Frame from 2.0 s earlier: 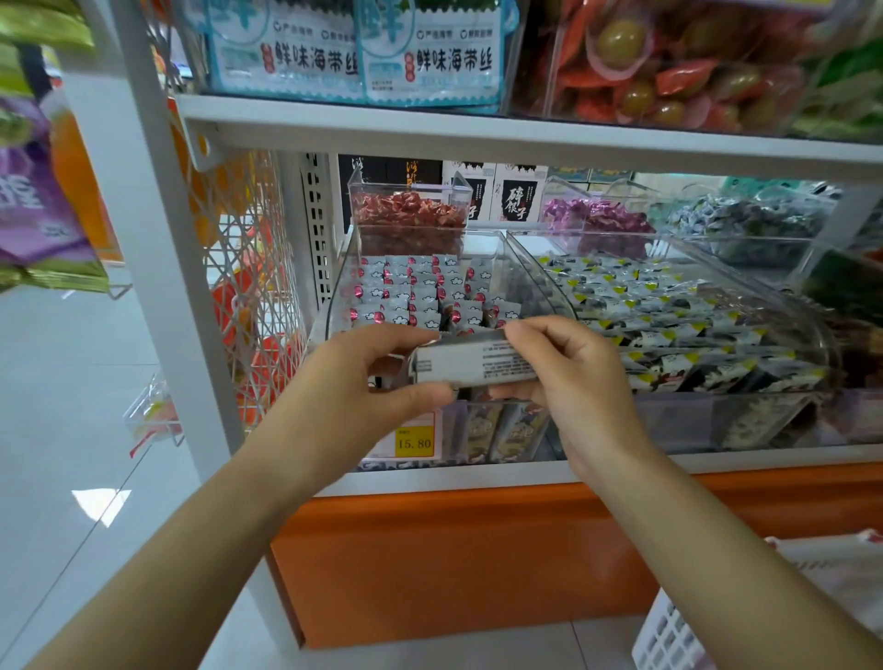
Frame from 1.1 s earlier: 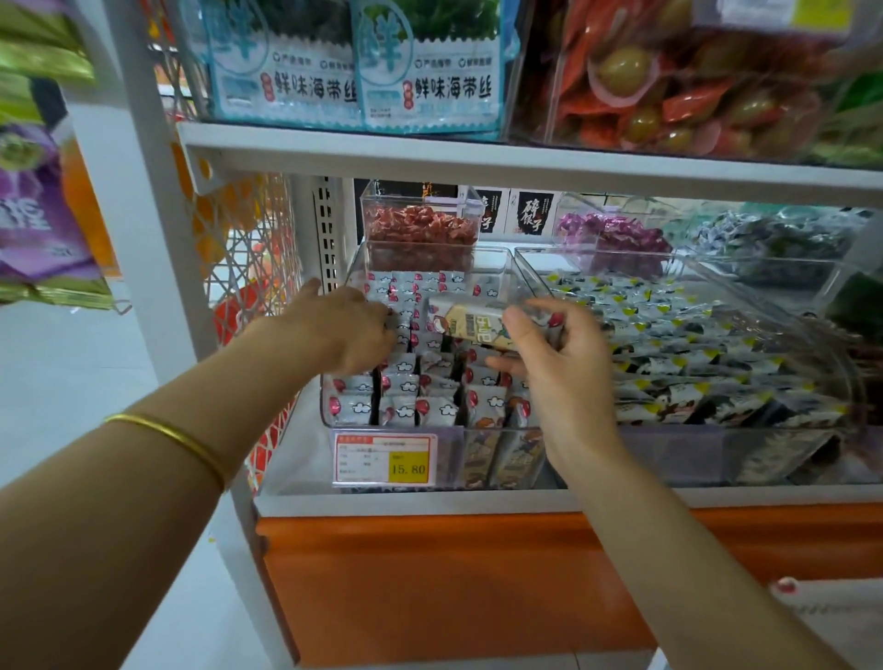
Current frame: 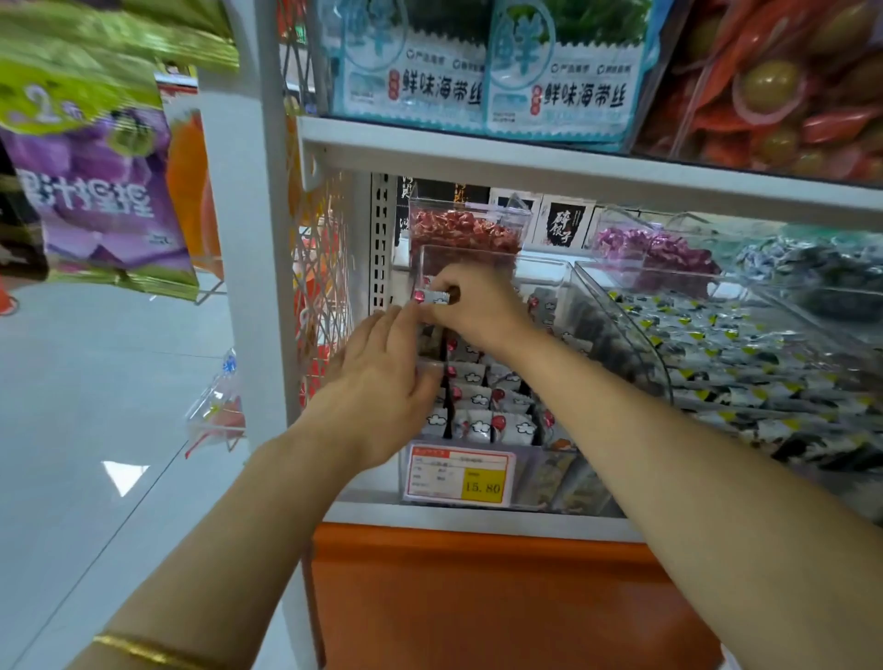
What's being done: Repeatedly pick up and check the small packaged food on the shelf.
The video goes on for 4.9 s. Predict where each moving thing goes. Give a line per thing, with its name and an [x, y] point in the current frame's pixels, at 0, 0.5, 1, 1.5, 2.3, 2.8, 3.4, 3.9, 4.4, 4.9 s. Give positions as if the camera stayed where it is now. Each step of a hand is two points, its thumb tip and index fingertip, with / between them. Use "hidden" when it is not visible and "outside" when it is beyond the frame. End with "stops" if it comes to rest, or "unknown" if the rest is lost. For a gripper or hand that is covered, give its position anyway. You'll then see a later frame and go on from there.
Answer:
small white and yellow cartoon snack packet: [432, 307] [428, 334] hidden hidden hidden hidden hidden hidden hidden hidden
small white and yellow cartoon snack packet: hidden hidden hidden [549, 326] [574, 384] [590, 379] [574, 373] [559, 372] [576, 381] [572, 378]
left hand: [434, 357]/[417, 291] [452, 370]/[416, 290] [455, 369]/[419, 289] [484, 326]/[454, 274] [484, 360]/[496, 404] [519, 345]/[513, 372] [507, 361]/[503, 356] [479, 344]/[478, 372] [497, 352]/[510, 359] [505, 378]/[518, 335]
right hand: [407, 304]/[422, 301] [418, 335]/[419, 341] [419, 305]/[423, 307] [626, 304]/[620, 310] [661, 373]/[687, 414] [672, 375]/[697, 408] [635, 378]/[627, 374] [637, 375]/[624, 368] [647, 376]/[646, 371] [647, 375]/[630, 337]

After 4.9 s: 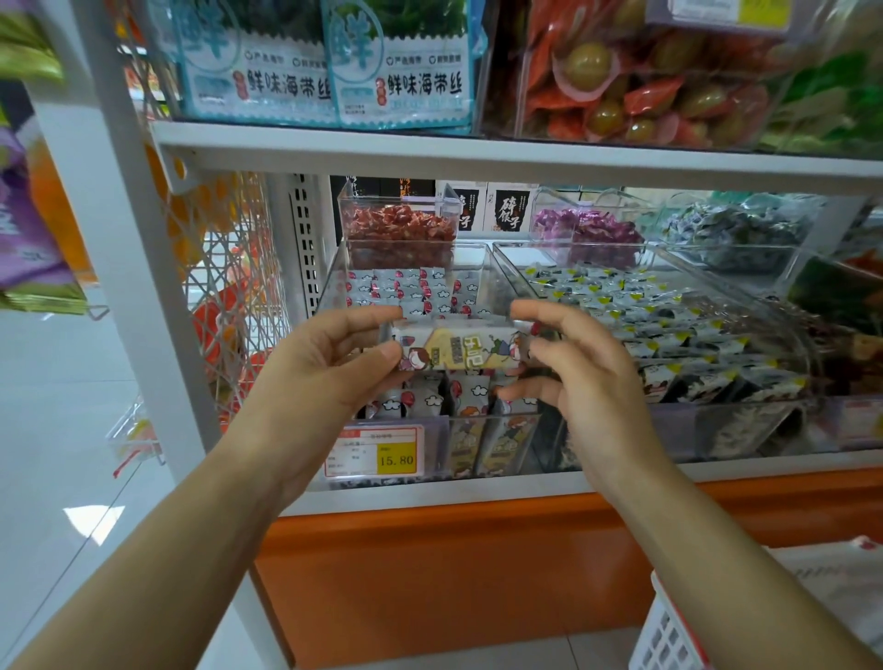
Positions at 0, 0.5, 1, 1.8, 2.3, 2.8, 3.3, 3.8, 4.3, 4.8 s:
small white and yellow cartoon snack packet: [459, 347] [464, 352] [469, 350] [433, 367] [443, 282] [358, 282] hidden hidden hidden hidden
small white and yellow cartoon snack packet: hidden hidden hidden hidden hidden hidden hidden [426, 269] [462, 351] [463, 331]
left hand: [396, 353]/[405, 313] [402, 348]/[414, 332] [402, 365]/[419, 334] [401, 327]/[419, 360] [349, 307]/[332, 271] [365, 346]/[326, 270] [372, 351]/[329, 269] [346, 302]/[326, 251] [380, 333]/[401, 353] [380, 324]/[380, 341]
right hand: [528, 336]/[507, 303] [527, 339]/[514, 338] [539, 328]/[521, 337] [465, 366]/[461, 330] [461, 273]/[469, 255] [338, 287]/[350, 287] [354, 292]/[361, 296] [477, 247]/[477, 252] [534, 341]/[524, 349] [531, 343]/[537, 341]

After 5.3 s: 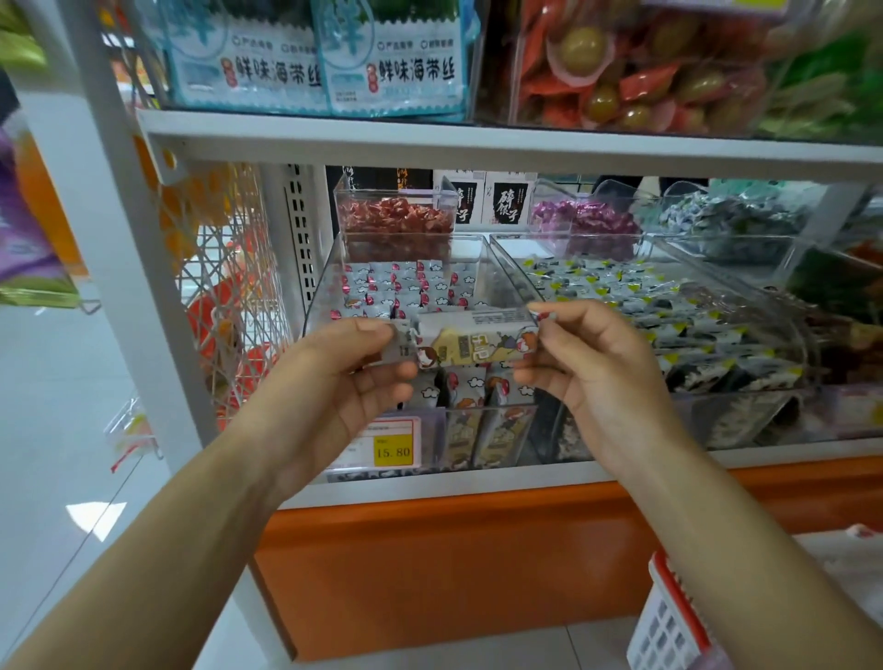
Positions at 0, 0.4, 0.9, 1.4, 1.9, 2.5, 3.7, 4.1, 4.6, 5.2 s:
small white and yellow cartoon snack packet: [472, 338] [475, 353] [483, 379] [459, 390] [472, 384] [444, 345] [397, 235] [352, 263] [341, 275] hidden
left hand: [396, 327]/[403, 338] [430, 369]/[426, 326] [452, 358]/[452, 349] [429, 356]/[430, 380] [433, 366]/[445, 341] [396, 315]/[414, 338] [421, 316]/[418, 289] [360, 321]/[318, 259] [363, 325]/[319, 261] [350, 302]/[313, 250]
right hand: [536, 326]/[523, 312] [507, 335]/[495, 321] [500, 339]/[501, 355] [492, 345]/[492, 360] [507, 360]/[500, 372] [471, 349]/[469, 305] [399, 222]/[420, 219] [341, 273]/[355, 259] [367, 257]/[366, 267] [455, 211]/[454, 215]

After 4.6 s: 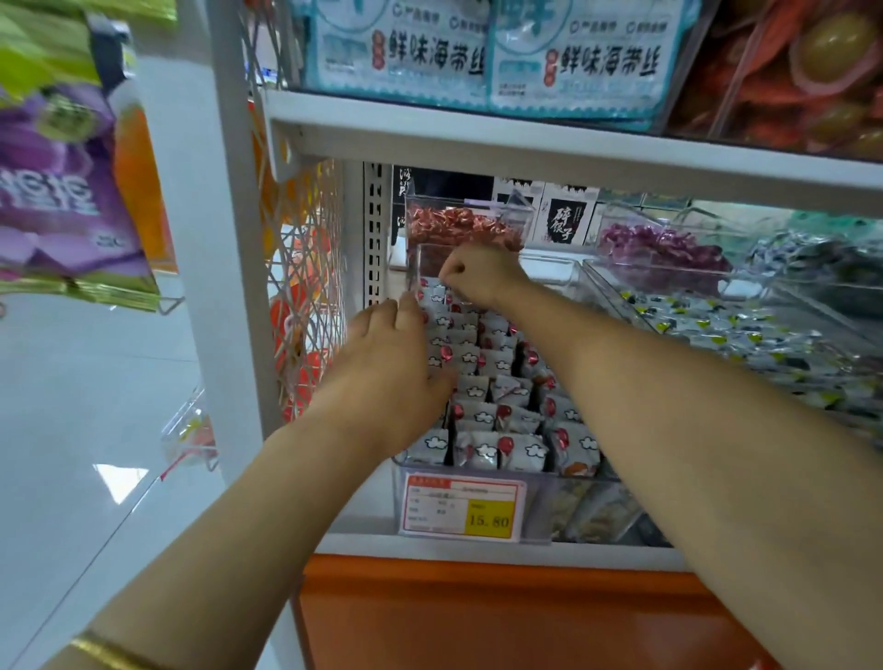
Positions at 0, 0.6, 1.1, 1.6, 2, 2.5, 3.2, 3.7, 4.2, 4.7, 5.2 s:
small white and yellow cartoon snack packet: hidden [530, 261] [624, 402] [621, 395] [620, 399] [627, 411] [638, 411] [620, 413] [640, 461] [619, 459] [604, 346]
left hand: [456, 357]/[411, 277] [449, 331]/[410, 265] [523, 380]/[537, 402] [503, 359]/[518, 396] [502, 362]/[530, 364] [539, 377]/[530, 382] [531, 397]/[530, 395] [538, 409]/[541, 386] [605, 453]/[591, 408] [548, 397]/[561, 429] [512, 327]/[493, 294]
right hand: [447, 273]/[444, 284] [578, 235]/[577, 240] [693, 373]/[687, 391] [678, 378]/[677, 405] [679, 380]/[681, 399] [688, 404]/[660, 405] [687, 377]/[695, 403] [667, 397]/[680, 398] [642, 400]/[644, 413] [643, 398]/[629, 410] [615, 330]/[628, 309]

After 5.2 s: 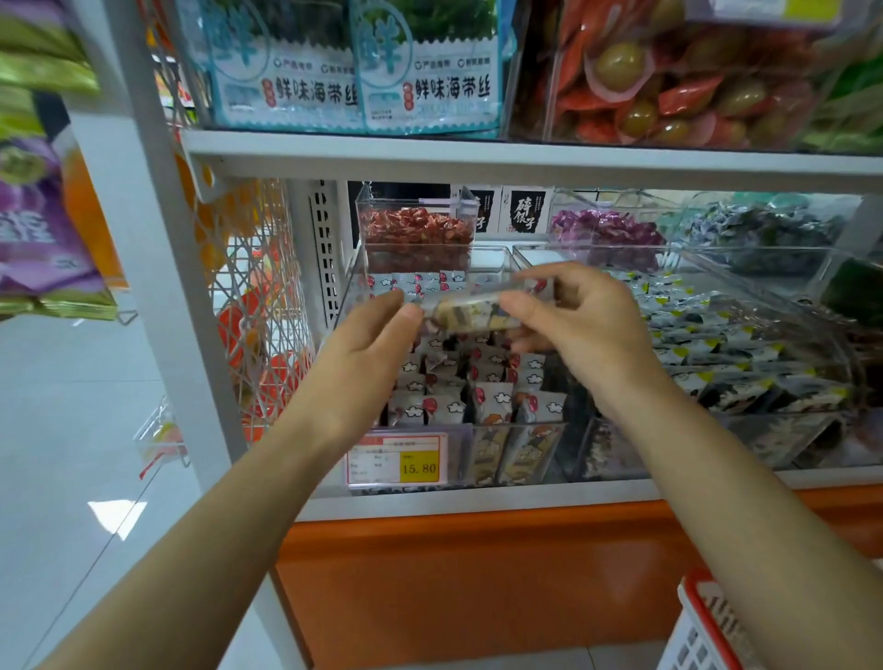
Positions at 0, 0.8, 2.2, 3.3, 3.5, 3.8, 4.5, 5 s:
small white and yellow cartoon snack packet: [480, 309] [507, 272] [369, 281] hidden hidden hidden hidden hidden
small white and yellow cartoon snack packet: hidden hidden hidden [498, 331] [500, 334] [489, 337] [490, 348] [475, 351]
left hand: [414, 303]/[408, 279] [465, 298]/[413, 283] [395, 327]/[357, 266] [437, 332]/[445, 354] [436, 333]/[450, 358] [417, 329]/[431, 347] [439, 343]/[441, 336] [418, 330]/[424, 345]
right hand: [504, 299]/[511, 280] [512, 266]/[529, 260] [388, 261]/[379, 264] [565, 312]/[561, 313] [563, 320]/[557, 330] [558, 328]/[558, 343] [550, 335]/[563, 346] [540, 335]/[516, 336]

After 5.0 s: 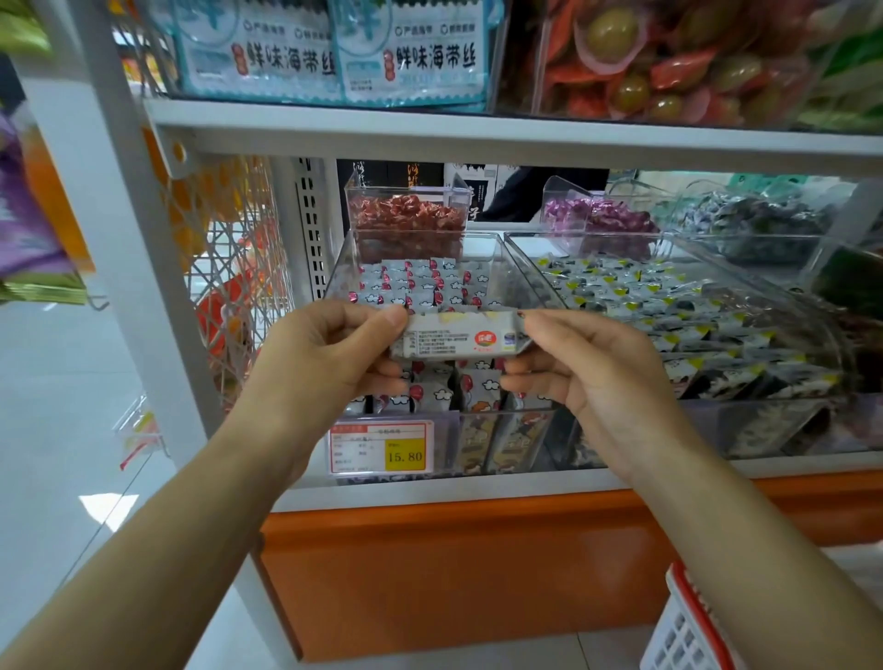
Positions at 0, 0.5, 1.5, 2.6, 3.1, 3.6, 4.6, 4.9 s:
small white and yellow cartoon snack packet: [461, 336] [485, 345] [467, 342] [454, 349] [486, 236] [449, 227] [370, 272] hidden
left hand: [401, 314]/[409, 331] [410, 332]/[420, 343] [412, 348]/[421, 315] [402, 322]/[410, 357] [431, 275]/[402, 281] [429, 270]/[392, 276] [399, 312]/[365, 284] [394, 311]/[360, 278]
right hand: [527, 319]/[504, 321] [551, 313]/[535, 330] [533, 318]/[517, 288] [480, 361]/[475, 306] [495, 214]/[501, 212] [454, 205]/[464, 205] [372, 251]/[371, 253] [372, 256]/[366, 258]

